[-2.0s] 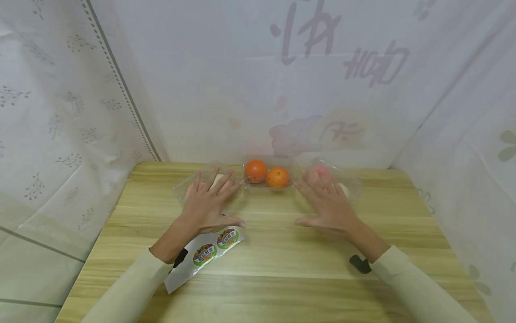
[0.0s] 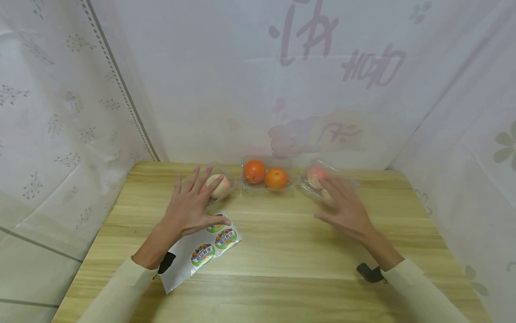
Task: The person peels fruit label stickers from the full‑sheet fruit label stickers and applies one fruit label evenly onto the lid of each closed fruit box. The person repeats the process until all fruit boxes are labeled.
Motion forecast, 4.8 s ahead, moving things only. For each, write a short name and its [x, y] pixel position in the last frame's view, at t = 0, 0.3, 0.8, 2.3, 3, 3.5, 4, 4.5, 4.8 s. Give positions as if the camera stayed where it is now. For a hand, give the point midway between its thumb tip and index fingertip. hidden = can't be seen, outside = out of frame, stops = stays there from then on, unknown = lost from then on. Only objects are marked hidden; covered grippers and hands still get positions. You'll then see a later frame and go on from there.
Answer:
clear plastic box with two oranges: [266, 175] [266, 175] [266, 175] [265, 177] [267, 184] [267, 192] [268, 199] [270, 203] [271, 207]
left hand: [234, 200] [249, 200] [253, 189] [257, 190] [255, 200] [256, 202] [258, 206] [257, 212] [258, 215]
right hand: [327, 196] [319, 192] [304, 187] [297, 184] [300, 193] [300, 201] [303, 210] [305, 217] [306, 220]

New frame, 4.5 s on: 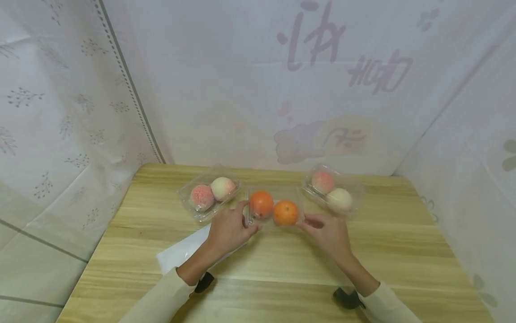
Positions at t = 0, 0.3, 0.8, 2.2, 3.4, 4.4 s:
left hand: [262, 215] [262, 218] [263, 222] [233, 236] [215, 239] [216, 243]

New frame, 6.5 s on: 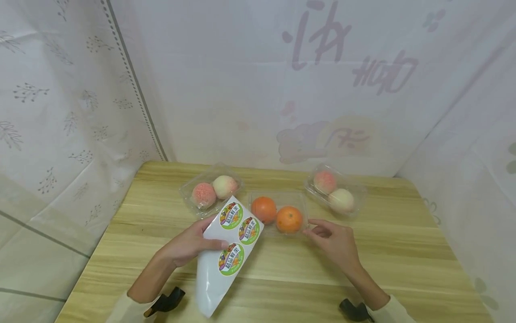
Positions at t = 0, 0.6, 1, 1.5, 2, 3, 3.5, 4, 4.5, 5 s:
white sheet of fruit labels: [225, 254] [242, 251] [252, 253] [265, 250] [268, 248] [266, 250] [264, 251] [264, 249] [266, 242] [267, 242]
oval fruit label sticker: [231, 215] [250, 212] [258, 214] [266, 215] [267, 214] [267, 217] [265, 217] [265, 218] [265, 221] [263, 223]
left hand: [240, 235] [256, 230] [267, 231] [278, 230] [279, 228] [278, 229] [275, 226] [272, 213] [269, 210] [267, 211]
right hand: [316, 229] [321, 223] [314, 210] [291, 208] [284, 208] [281, 209] [281, 210] [280, 212] stops

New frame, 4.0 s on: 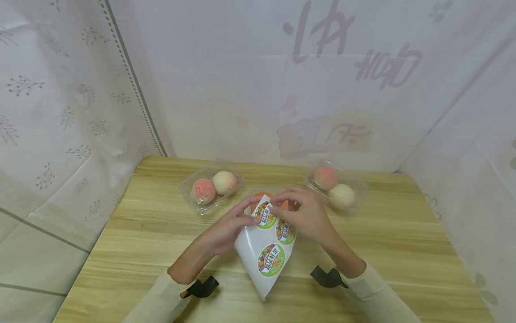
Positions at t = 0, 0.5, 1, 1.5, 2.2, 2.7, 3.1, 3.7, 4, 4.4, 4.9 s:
white sheet of fruit labels: [264, 245] [266, 238] [268, 238] [265, 237] [264, 237] [265, 237] [267, 238] [264, 238] [258, 234] [254, 229] [252, 225]
left hand: [272, 209] [269, 206] [267, 207] [267, 205] [266, 204] [267, 207] [267, 208] [264, 206] [261, 205] [259, 205] [257, 203]

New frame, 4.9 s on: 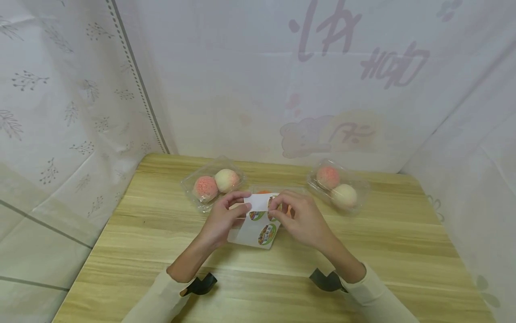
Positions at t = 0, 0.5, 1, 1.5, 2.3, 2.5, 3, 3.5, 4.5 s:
white sheet of fruit labels: [254, 223] [248, 222] [242, 222] [227, 221] [188, 213] [183, 213] [177, 212] [175, 209] [170, 204]
oval fruit label sticker: [258, 215] [259, 215] [266, 214] [271, 215] [271, 214] [271, 214] [273, 213] [276, 212] [280, 211]
left hand: [260, 202] [249, 203] [233, 204] [211, 210] [172, 210] [166, 209] [160, 203] [161, 201] [159, 192]
right hand: [279, 215] [281, 212] [288, 212] [293, 213] [293, 212] [293, 212] [295, 212] [297, 211] [301, 210]

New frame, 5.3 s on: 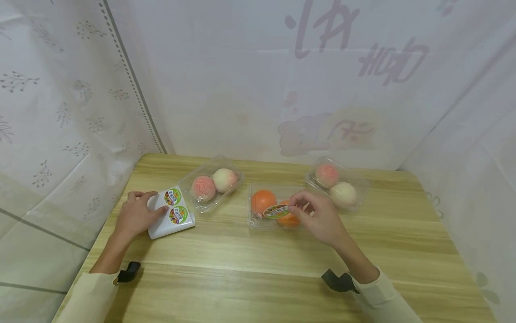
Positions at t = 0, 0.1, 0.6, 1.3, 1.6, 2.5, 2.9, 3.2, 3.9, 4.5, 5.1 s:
oval fruit label sticker: [277, 211] [277, 211] [275, 211] [274, 208] [274, 208] [279, 200] stops
left hand: [168, 201] [168, 199] [185, 189] [258, 206] [271, 207] [277, 200] stops

